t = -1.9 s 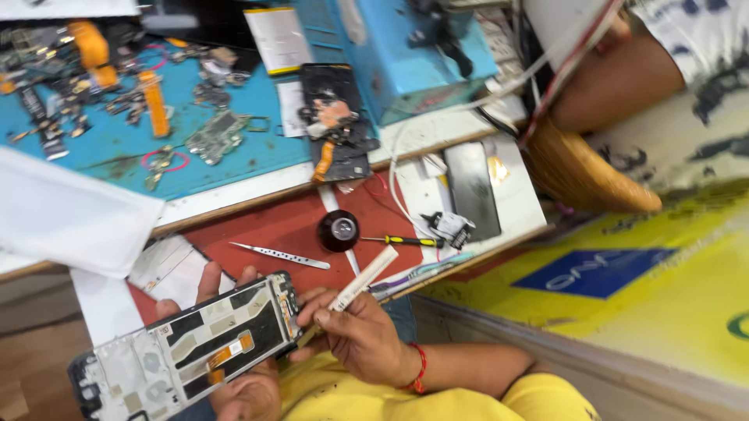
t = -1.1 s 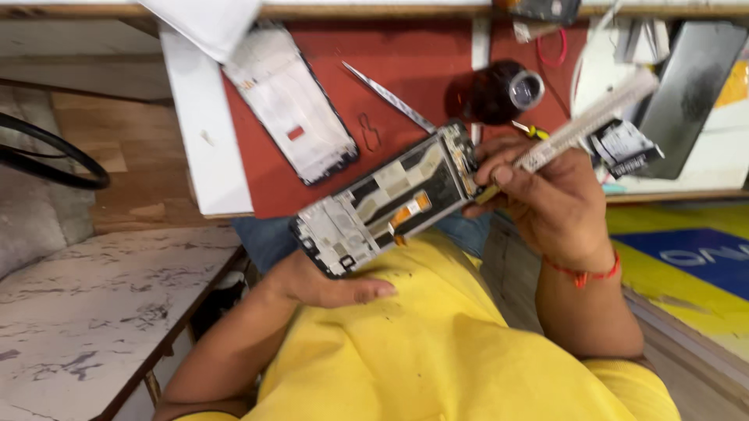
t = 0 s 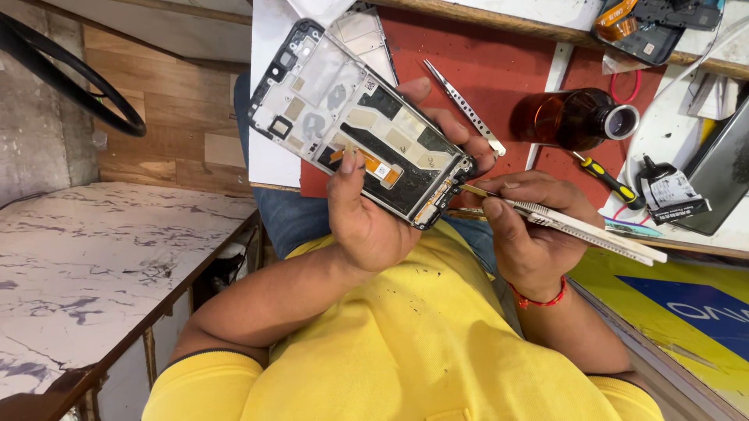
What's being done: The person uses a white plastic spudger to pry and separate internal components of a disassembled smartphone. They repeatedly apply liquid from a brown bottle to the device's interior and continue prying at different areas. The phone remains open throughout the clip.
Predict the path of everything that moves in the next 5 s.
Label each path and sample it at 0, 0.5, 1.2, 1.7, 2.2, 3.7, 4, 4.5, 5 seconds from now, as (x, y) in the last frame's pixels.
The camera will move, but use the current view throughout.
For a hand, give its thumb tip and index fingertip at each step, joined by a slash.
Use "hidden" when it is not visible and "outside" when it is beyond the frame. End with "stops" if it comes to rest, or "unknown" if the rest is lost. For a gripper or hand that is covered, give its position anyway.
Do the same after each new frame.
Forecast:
open smartphone frame with orange flex cable: (360, 126) (368, 133) (372, 136) (377, 131) (388, 121) (416, 137) stops
white-handled blade pry tool: (568, 226) (569, 225) (568, 231) (569, 227) (581, 229) (566, 244) (560, 254) (554, 245) (521, 288)
left hand: (342, 152)/(419, 105) (354, 141)/(431, 115) (361, 141)/(436, 116) (367, 140)/(441, 110) (376, 112)/(453, 109) (398, 116)/(469, 142) (398, 119)/(469, 142) (402, 123)/(468, 138) (407, 120)/(469, 139)
right hand: (493, 201)/(509, 192) (496, 205)/(524, 194) (484, 203)/(511, 202) (483, 201)/(510, 201) (501, 206)/(520, 197) (479, 227)/(498, 226) (474, 231)/(495, 231) (480, 227)/(503, 225) (461, 238)/(488, 251)

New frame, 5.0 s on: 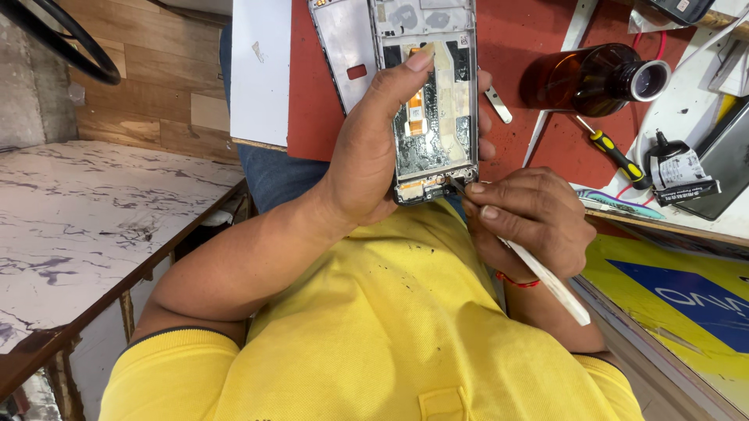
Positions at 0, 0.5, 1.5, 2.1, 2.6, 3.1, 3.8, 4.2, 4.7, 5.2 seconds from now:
white-handled blade pry tool: (523, 254) (564, 234) (501, 278) (499, 273) (494, 273) (489, 271) stops
left hand: (415, 55)/(482, 84) (405, 61)/(486, 81) (409, 74)/(485, 82) (401, 57)/(484, 86) (383, 50)/(477, 85) stops
right hand: (462, 199)/(492, 213) (495, 204)/(526, 204) (440, 230)/(463, 239) (445, 236)/(460, 239) (441, 232)/(457, 238) (442, 229)/(460, 235) (443, 238)/(456, 242) stops

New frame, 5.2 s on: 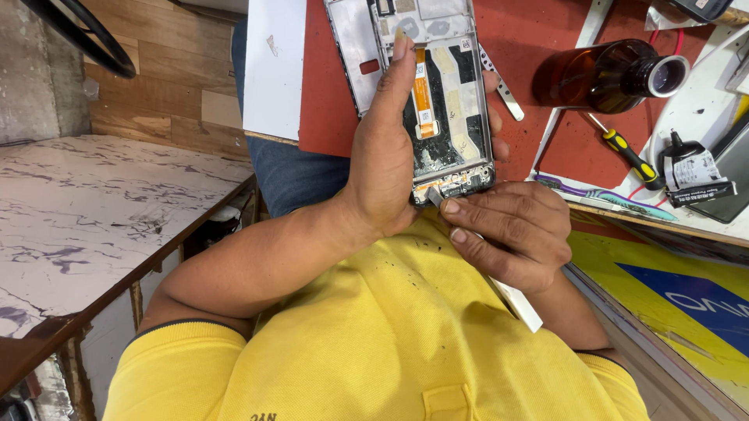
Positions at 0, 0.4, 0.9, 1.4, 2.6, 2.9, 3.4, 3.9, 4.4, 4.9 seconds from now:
open smartphone frame with orange flex cable: (432, 87) (434, 86) (436, 86) (439, 88) (436, 91) (437, 91) (440, 91) (442, 95) (444, 102) (442, 102)
left hand: (392, 44)/(489, 75) (395, 44)/(489, 75) (399, 45)/(491, 85) (402, 48)/(489, 90) (400, 50)/(493, 87) (399, 51)/(493, 89) (403, 52)/(492, 96) (407, 55)/(497, 95) (408, 62)/(500, 102) (406, 61)/(498, 101)
right hand: (451, 228)/(459, 233) (450, 230)/(461, 229) (454, 229)/(457, 235) (458, 227)/(467, 233) (447, 239)/(449, 241) (444, 239)/(448, 241) (454, 232)/(467, 237) (455, 235)/(459, 243) (456, 241)/(456, 248) (459, 234)/(469, 242)

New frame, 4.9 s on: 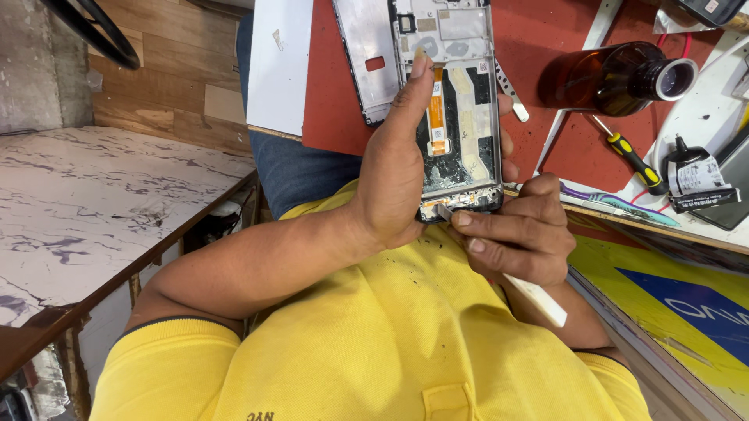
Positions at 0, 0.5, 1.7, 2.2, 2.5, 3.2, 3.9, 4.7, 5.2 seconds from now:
open smartphone frame with orange flex cable: (447, 102) (448, 105) (449, 106) (452, 110) (451, 108) (453, 113) (450, 115) (452, 112) (454, 119)
white-handled blade pry tool: (504, 270) (512, 267) (514, 265) (507, 273) (509, 271) (500, 278) (498, 279) stops
left hand: (412, 59)/(504, 102) (412, 62)/(497, 104) (416, 64)/(497, 105) (418, 68)/(497, 109) (418, 65)/(499, 109) (419, 73)/(498, 114) (417, 79)/(496, 116) (418, 77)/(498, 114) (424, 79)/(498, 119)
right hand: (461, 236)/(471, 244) (464, 234)/(472, 241) (463, 235)/(475, 241) (464, 239)/(470, 248) (457, 234)/(468, 244) (457, 244)/(464, 251) (449, 245)/(466, 253) (438, 244)/(465, 253) (454, 248)/(457, 255)

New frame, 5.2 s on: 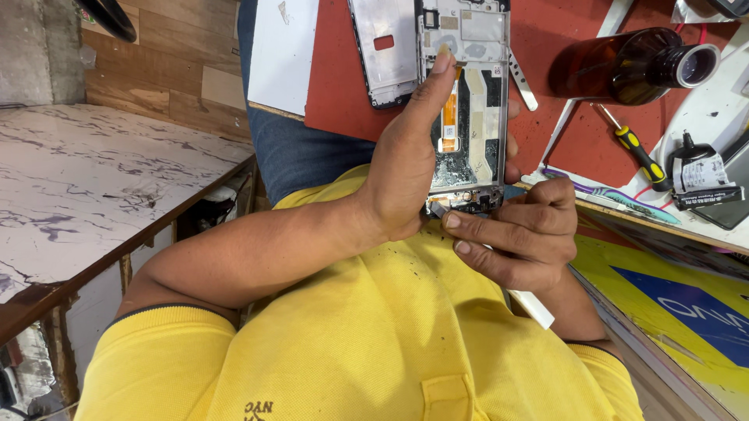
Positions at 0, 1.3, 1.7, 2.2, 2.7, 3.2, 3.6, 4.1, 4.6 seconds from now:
open smartphone frame with orange flex cable: (462, 101) (454, 89) (451, 83) (449, 88) (437, 77) (401, 46) (363, 33) (343, 31) (340, 27)
white-handled blade pry tool: (495, 270) (501, 260) (490, 264) (478, 271) (476, 265) (501, 257) (447, 254) (437, 244) (429, 241)
left hand: (434, 58)/(507, 103) (422, 47)/(506, 92) (419, 42)/(507, 80) (418, 48)/(507, 84) (400, 43)/(501, 64) (353, 25)/(470, 28) (309, 20)/(440, 16) (285, 21)/(422, 16) (288, 21)/(420, 14)
right hand: (455, 235)/(459, 242) (436, 219)/(473, 233) (443, 219)/(464, 238) (452, 234)/(450, 239) (451, 236)/(450, 235) (446, 201)/(475, 220) (407, 218)/(419, 221) (397, 202)/(408, 208) (391, 198)/(399, 204)

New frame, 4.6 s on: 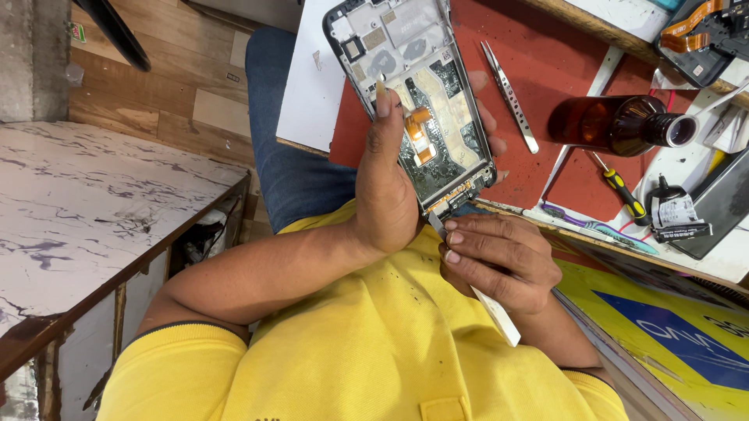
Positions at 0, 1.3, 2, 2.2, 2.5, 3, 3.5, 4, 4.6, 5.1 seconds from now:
open smartphone frame with orange flex cable: (412, 102) (416, 104) (415, 103) (412, 103) (411, 104) (413, 108) (397, 131) hidden hidden (383, 94)
white-handled blade pry tool: (476, 284) (482, 284) (476, 277) (497, 271) (484, 273) (488, 275) (533, 298) (517, 295) (502, 283) (549, 291)
left hand: (375, 99)/(476, 93) (381, 97)/(478, 89) (377, 95)/(476, 88) (376, 95)/(474, 86) (375, 97)/(473, 89) (379, 99)/(477, 93) (383, 202)/(466, 92) unknown
right hand: (437, 243)/(449, 251) (446, 242)/(457, 247) (445, 240)/(455, 244) (460, 235)/(473, 238) (451, 239)/(463, 240) (453, 237)/(463, 244) (487, 235)/(507, 225) (473, 218)/(493, 210) (476, 215)/(490, 215) (512, 215)/(555, 211)

